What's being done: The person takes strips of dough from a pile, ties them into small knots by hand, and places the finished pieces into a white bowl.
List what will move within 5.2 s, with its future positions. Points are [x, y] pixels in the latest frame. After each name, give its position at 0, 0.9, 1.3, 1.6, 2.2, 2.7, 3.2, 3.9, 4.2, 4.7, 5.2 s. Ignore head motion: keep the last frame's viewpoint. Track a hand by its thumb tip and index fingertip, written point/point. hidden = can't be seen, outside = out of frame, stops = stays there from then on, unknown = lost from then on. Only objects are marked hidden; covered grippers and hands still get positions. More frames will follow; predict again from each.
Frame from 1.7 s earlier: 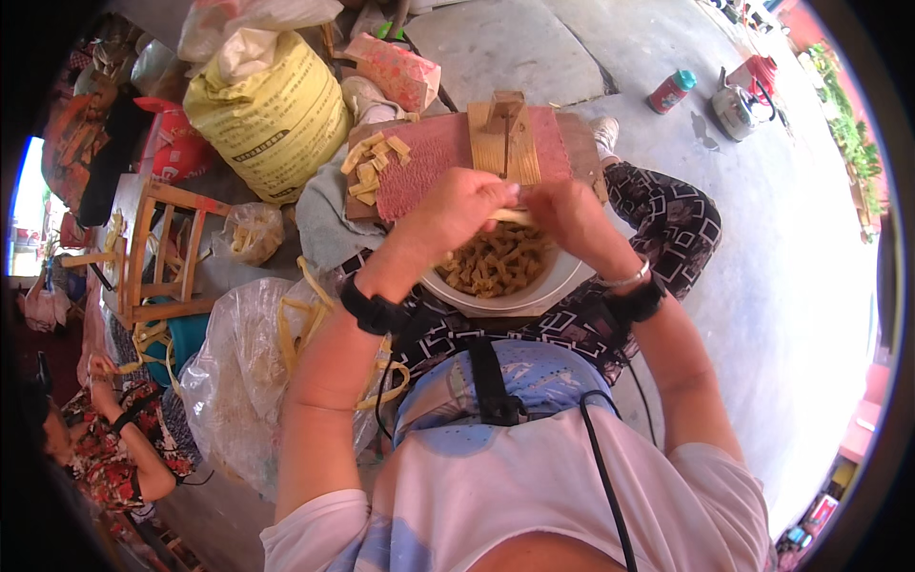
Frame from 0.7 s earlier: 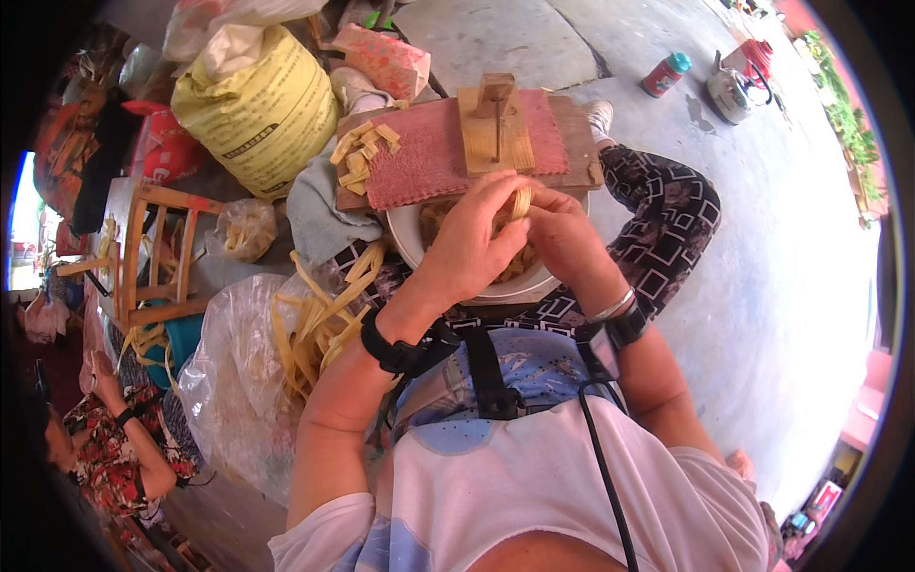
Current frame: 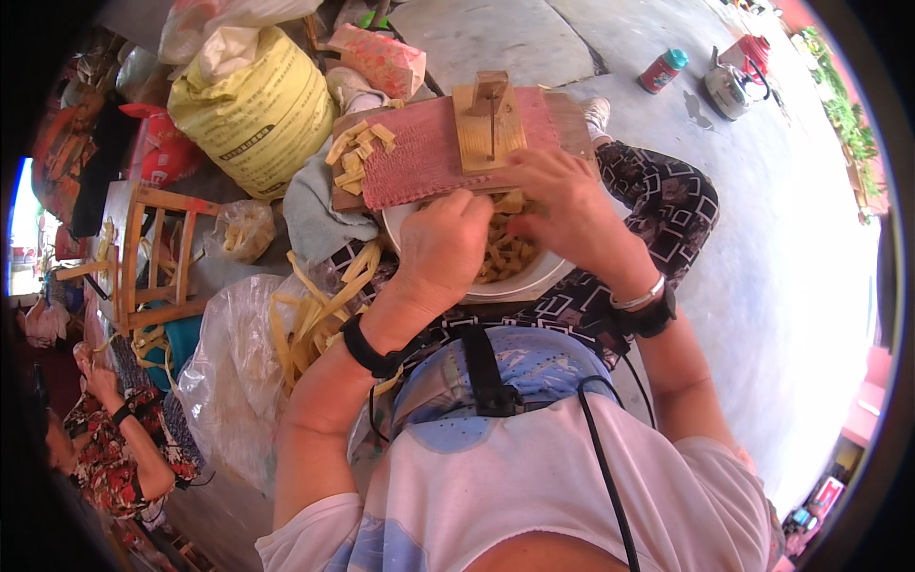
long yellow dough strip: [506, 202] [464, 138] [524, 191] [569, 157] [529, 192] [520, 185] [513, 215] [515, 217] [524, 215] [516, 185] [491, 129]
left hand: [480, 214]/[480, 212] [456, 137]/[452, 133] [505, 192]/[510, 194] [515, 136]/[523, 147] [505, 199]/[516, 180] [507, 186]/[498, 187] [479, 221]/[486, 215] [503, 225]/[501, 212] [502, 229]/[496, 232] [494, 195]/[494, 200] [474, 129]/[478, 143]
right hand: [522, 211]/[517, 170] [528, 140]/[529, 135] [529, 146]/[527, 134] [533, 169]/[499, 175] [520, 190]/[506, 203] [521, 198]/[522, 182] [531, 204]/[525, 171] [536, 221]/[527, 211] [564, 200]/[544, 193] [534, 175]/[527, 178] [525, 118]/[521, 125]

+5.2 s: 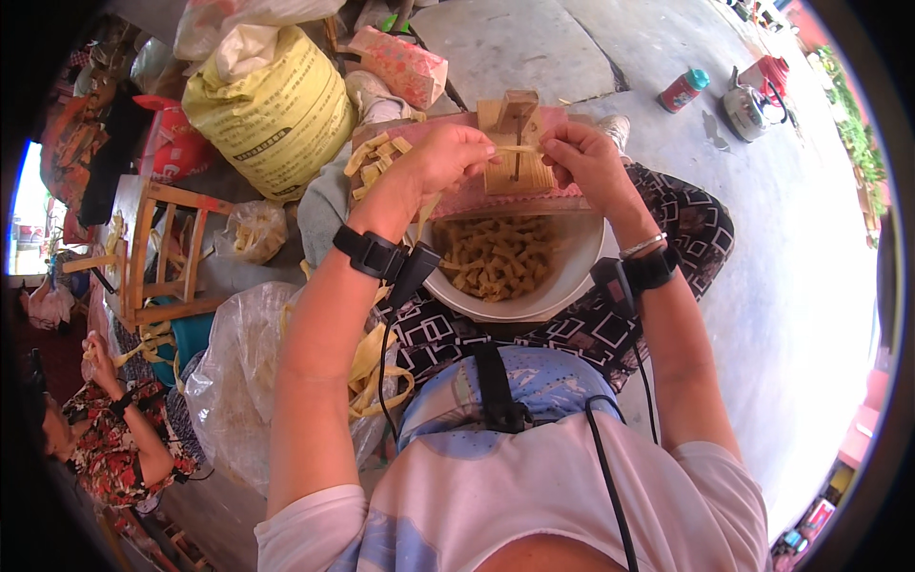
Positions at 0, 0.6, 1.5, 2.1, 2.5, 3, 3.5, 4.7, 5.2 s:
long yellow dough strip: [512, 149] [480, 161] [520, 250] [543, 231] [546, 213] [551, 239] [546, 222] [524, 257] [538, 202]
left hand: [494, 149]/[498, 162] [462, 168]/[469, 183] [513, 256]/[517, 274] [526, 220]/[522, 245] [545, 241]/[551, 243] [536, 247]/[545, 219] [541, 220]/[530, 223] [524, 229]/[529, 236] [524, 234]/[518, 235]
right hand: [546, 139]/[542, 146] [569, 164]/[545, 174] [541, 281]/[539, 258] [547, 209]/[545, 201] [542, 212]/[540, 208] [543, 231]/[527, 250] [552, 231]/[552, 221] [533, 259]/[521, 233] [539, 207]/[535, 207]

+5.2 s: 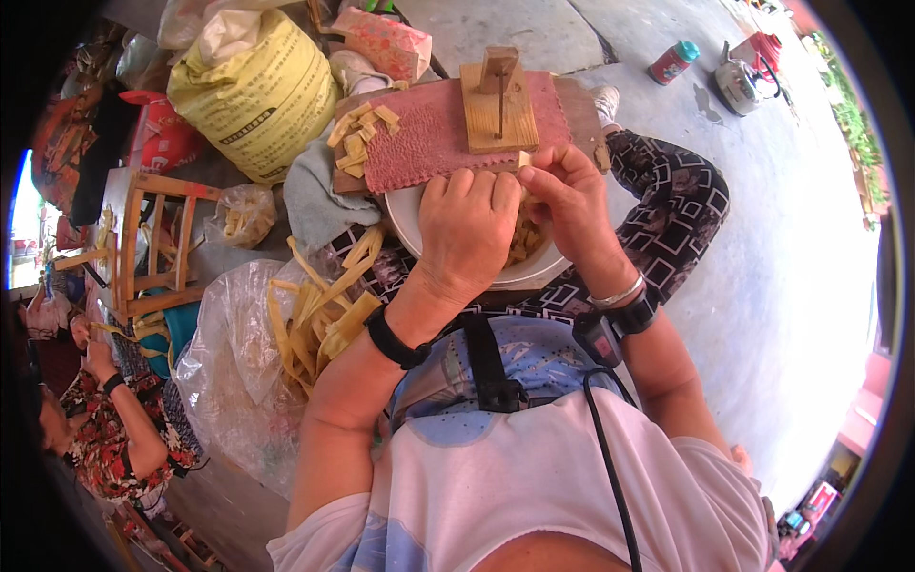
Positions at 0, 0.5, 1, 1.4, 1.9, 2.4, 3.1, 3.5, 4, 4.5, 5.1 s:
long yellow dough strip: [523, 160] [515, 190] [523, 182] [522, 196] [527, 201] [520, 167] [461, 126] hidden hidden hidden hidden
long yellow dough strip: hidden hidden hidden hidden hidden hidden hidden hidden [393, 248] [496, 362] [483, 335]
left hand: [510, 192]/[504, 193] [502, 195]/[506, 182] [502, 193]/[502, 176] [504, 201]/[501, 209] [521, 215]/[511, 208] [501, 174]/[488, 179] [451, 123]/[440, 133] [388, 199]/[366, 213] [381, 292]/[372, 298] [486, 369]/[478, 366] [391, 371]/[397, 369]
right hand: [525, 166]/[521, 166] [513, 194]/[504, 184] [539, 194]/[514, 183] [547, 208]/[536, 193] [545, 213]/[537, 196] [551, 173]/[542, 170] [546, 133]/[548, 129] [551, 200]/[548, 178] [465, 269]/[448, 240] [516, 313]/[490, 291] [603, 310]/[597, 300]

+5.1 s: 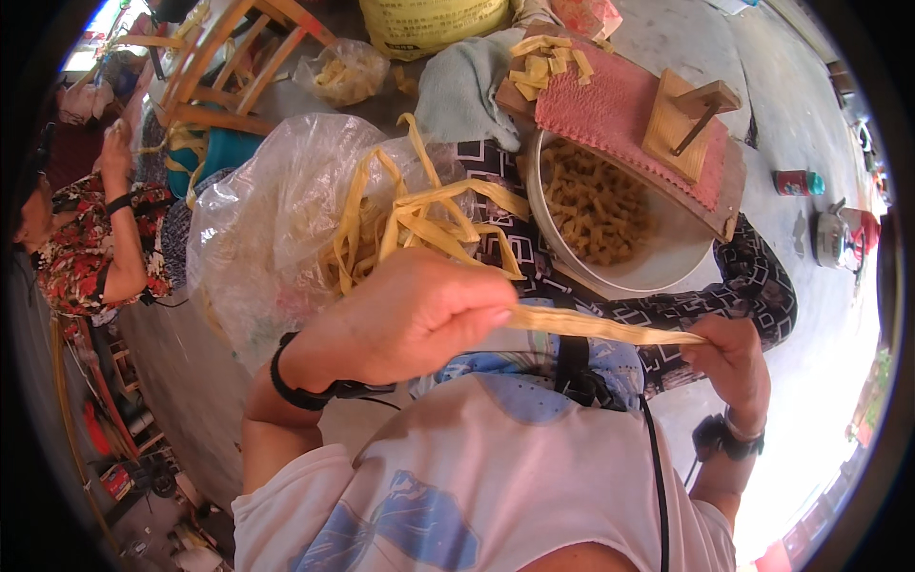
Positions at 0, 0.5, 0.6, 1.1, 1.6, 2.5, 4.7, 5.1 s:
long yellow dough strip: [593, 327] [640, 329] [634, 329] [563, 339] [575, 324] [719, 210] [688, 131] [642, 115]
left hand: [504, 322]/[506, 321] [625, 331]/[653, 299] [629, 327]/[649, 312] [519, 188]/[510, 189] [523, 156]/[519, 159] [709, 222]/[714, 231] [670, 122]/[667, 116] [633, 102]/[628, 97]
right hand: [683, 360]/[683, 349] [674, 310]/[671, 294] [679, 294]/[673, 271] [623, 335]/[619, 322] [641, 328]/[628, 326] [710, 219]/[705, 202] [714, 154]/[708, 152] [702, 163]/[701, 157]

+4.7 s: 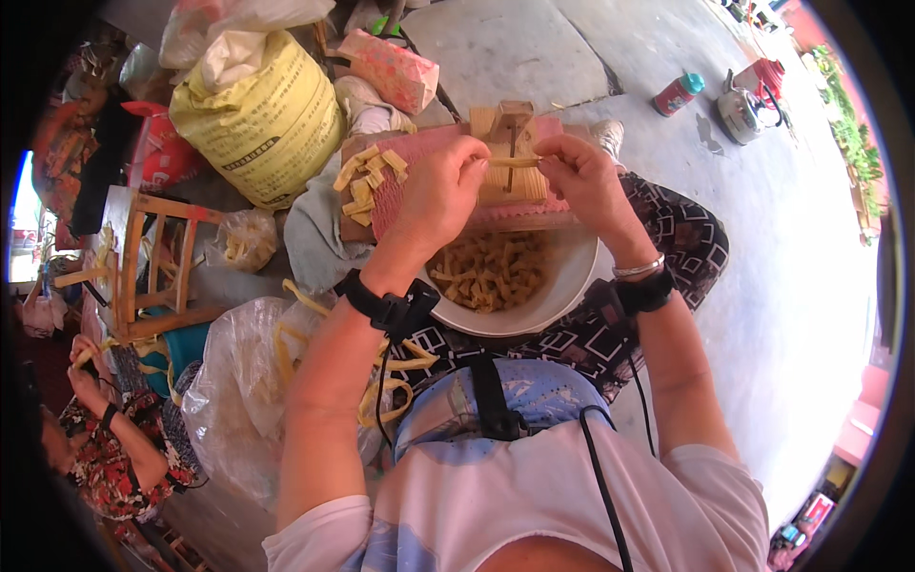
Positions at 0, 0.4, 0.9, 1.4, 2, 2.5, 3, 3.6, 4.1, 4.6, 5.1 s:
long yellow dough strip: [508, 162] [471, 167] [498, 254] [529, 211] [533, 198] [511, 208] [470, 160] [510, 234] [524, 196] [513, 229] [522, 250]
left hand: [484, 168]/[482, 162] [457, 161]/[452, 158] [491, 209]/[489, 222] [516, 230]/[529, 215] [521, 208]/[523, 217] [492, 211]/[489, 204] [463, 160]/[454, 166] [514, 190]/[511, 204] [520, 225]/[528, 229] [499, 236]/[515, 222] [520, 248]/[529, 235]
right hand: [544, 163]/[539, 163] [546, 171]/[545, 164] [519, 230]/[514, 233] [529, 218]/[530, 201] [547, 200]/[544, 189] [534, 211]/[527, 201] [549, 162]/[546, 156] [518, 232]/[500, 239] [539, 199]/[538, 194] [517, 228]/[498, 226] [522, 241]/[509, 242]

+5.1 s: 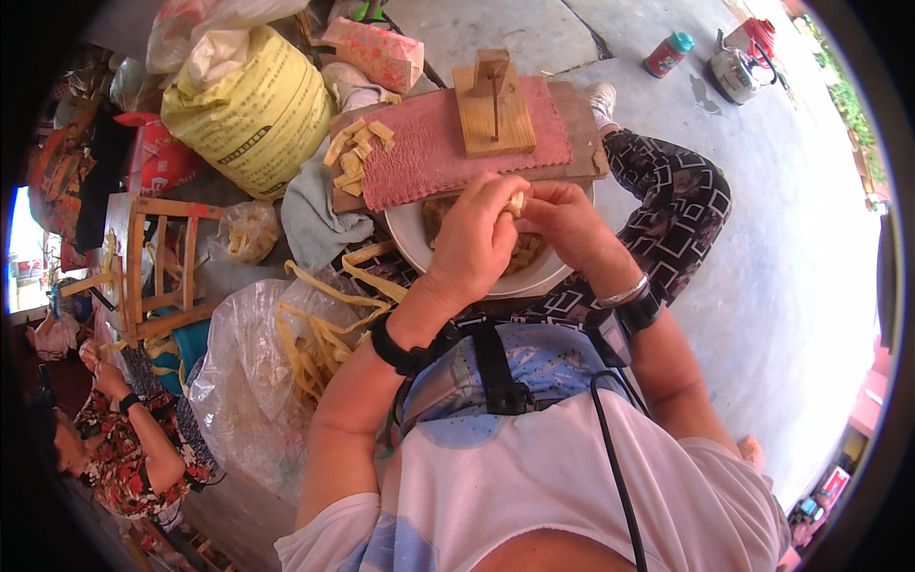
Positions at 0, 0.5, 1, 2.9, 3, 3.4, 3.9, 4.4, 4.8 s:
long yellow dough strip: [515, 204] [496, 189] [502, 181] [438, 141] [439, 145] [451, 162] [423, 202] [504, 207] [500, 210]
left hand: [511, 200]/[520, 187] [473, 210]/[475, 206] [470, 195]/[471, 189] [440, 154]/[447, 146] [441, 156]/[448, 149] [447, 187]/[465, 177] [426, 221]/[431, 216] [491, 198]/[502, 202] [506, 221]/[512, 227]
right hand: [515, 196]/[502, 199] [539, 166]/[539, 154] [523, 185]/[514, 158] [540, 159]/[519, 168] [538, 164]/[517, 173] [537, 230]/[535, 220] [548, 242]/[555, 248] [543, 247]/[535, 241] [549, 214]/[545, 209]

